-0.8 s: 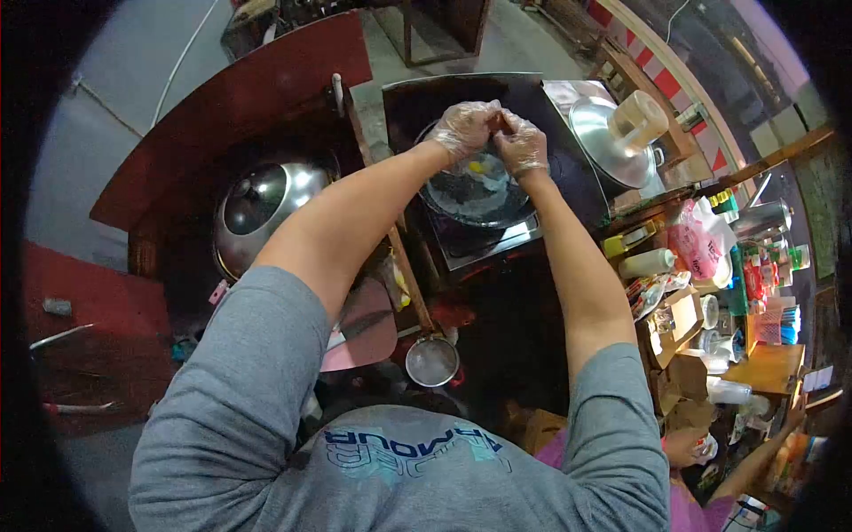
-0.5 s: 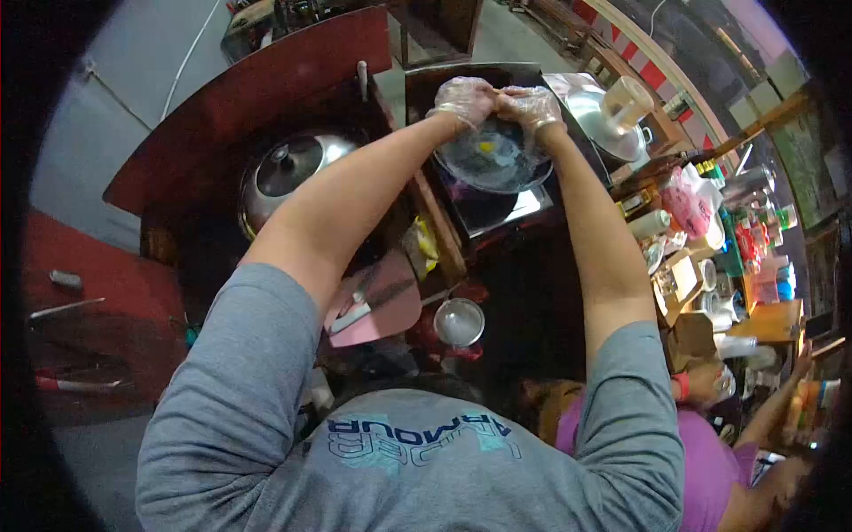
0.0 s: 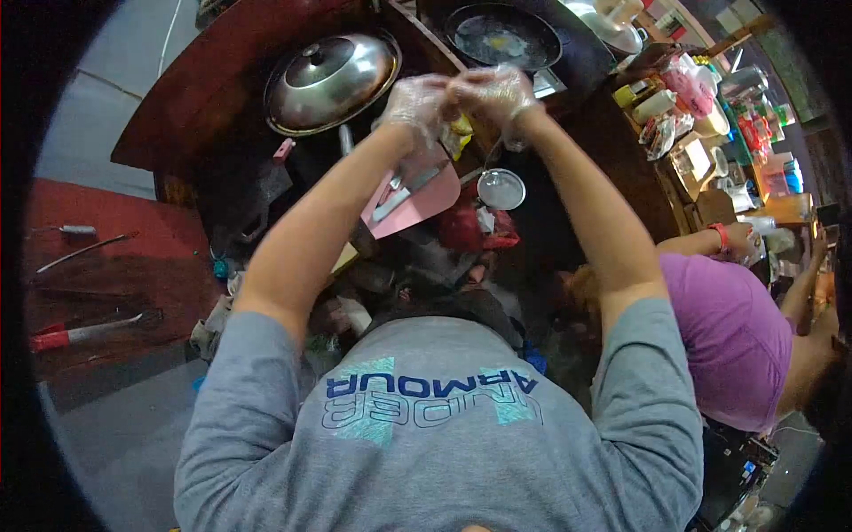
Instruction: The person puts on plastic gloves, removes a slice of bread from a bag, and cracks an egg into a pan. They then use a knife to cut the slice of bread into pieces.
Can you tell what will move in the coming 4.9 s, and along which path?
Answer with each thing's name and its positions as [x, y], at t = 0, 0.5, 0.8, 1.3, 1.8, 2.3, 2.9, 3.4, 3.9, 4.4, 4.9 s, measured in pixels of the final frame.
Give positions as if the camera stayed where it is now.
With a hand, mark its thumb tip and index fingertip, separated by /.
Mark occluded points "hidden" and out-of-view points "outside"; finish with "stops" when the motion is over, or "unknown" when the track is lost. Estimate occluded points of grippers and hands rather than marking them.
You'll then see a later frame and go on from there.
brown eggshell: [453, 86] [471, 223] [478, 237] [476, 249] hidden hidden hidden hidden hidden hidden hidden
red plastic bag: [477, 226] [477, 226] [477, 226] [489, 237] [509, 247] [489, 244] [483, 240] [476, 238] [474, 222] stops
large white-handled knife: [406, 193] [406, 193] [406, 193] [406, 193] [406, 193] [406, 193] [406, 193] [410, 187] [376, 222] [314, 287] [329, 267]
thick slice of white bread: [343, 257] [343, 257] [343, 257] [343, 257] [343, 257] [343, 257] [343, 257] [343, 257] [343, 257] [321, 235] [327, 231]
left hand: [464, 94]/[465, 87] [471, 227]/[475, 221] [476, 244]/[478, 234] [474, 249]/[474, 243] [498, 246]/[500, 241] [455, 243]/[452, 235] [390, 226]/[418, 227] [397, 206]/[396, 193] [355, 246]/[359, 238] [318, 309]/[317, 306] [328, 287]/[326, 285]
right hand: [454, 89]/[456, 86] [477, 222]/[479, 218] [519, 232]/[517, 233] [512, 230]/[508, 234] [512, 260]/[511, 253] [520, 249]/[516, 251] [518, 255]/[524, 247] [517, 264]/[513, 265] [405, 246]/[422, 241] [319, 257]/[326, 212] [328, 242]/[326, 203]

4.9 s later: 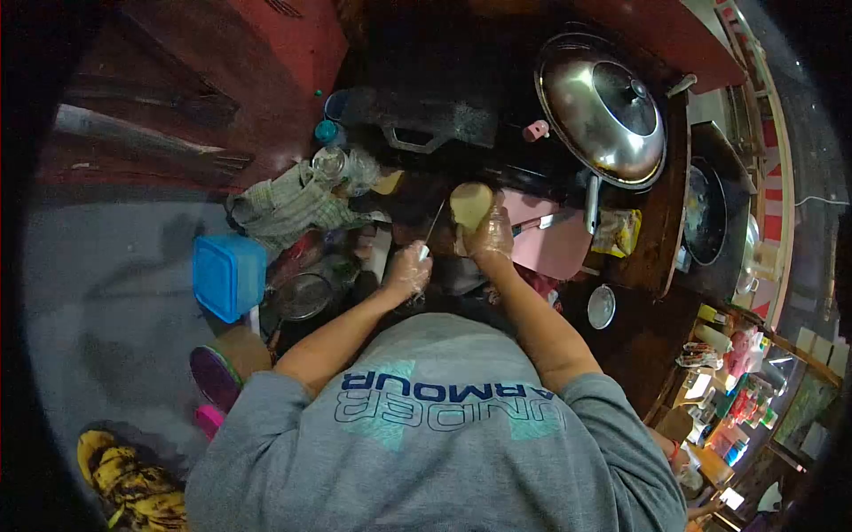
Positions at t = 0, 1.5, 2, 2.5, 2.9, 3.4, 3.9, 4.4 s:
large white-handled knife: [431, 231] [454, 238] [453, 228] [452, 230] [450, 234] [447, 234] [444, 233] [428, 220]
thick slice of white bread: [470, 210] [449, 219] stops
left hand: [427, 259]/[424, 254] [455, 273]/[447, 246] [451, 253]/[448, 226] [449, 254]/[447, 221] [447, 257]/[448, 228] [444, 257]/[444, 233] [439, 258]/[440, 236] [428, 250]/[427, 232]
right hand: [467, 226]/[498, 193] [467, 223]/[468, 220] [471, 234]/[470, 218] [465, 236]/[462, 226] [469, 231]/[467, 222] [470, 227]/[469, 222] [474, 224]/[470, 222] [482, 241]/[486, 222]

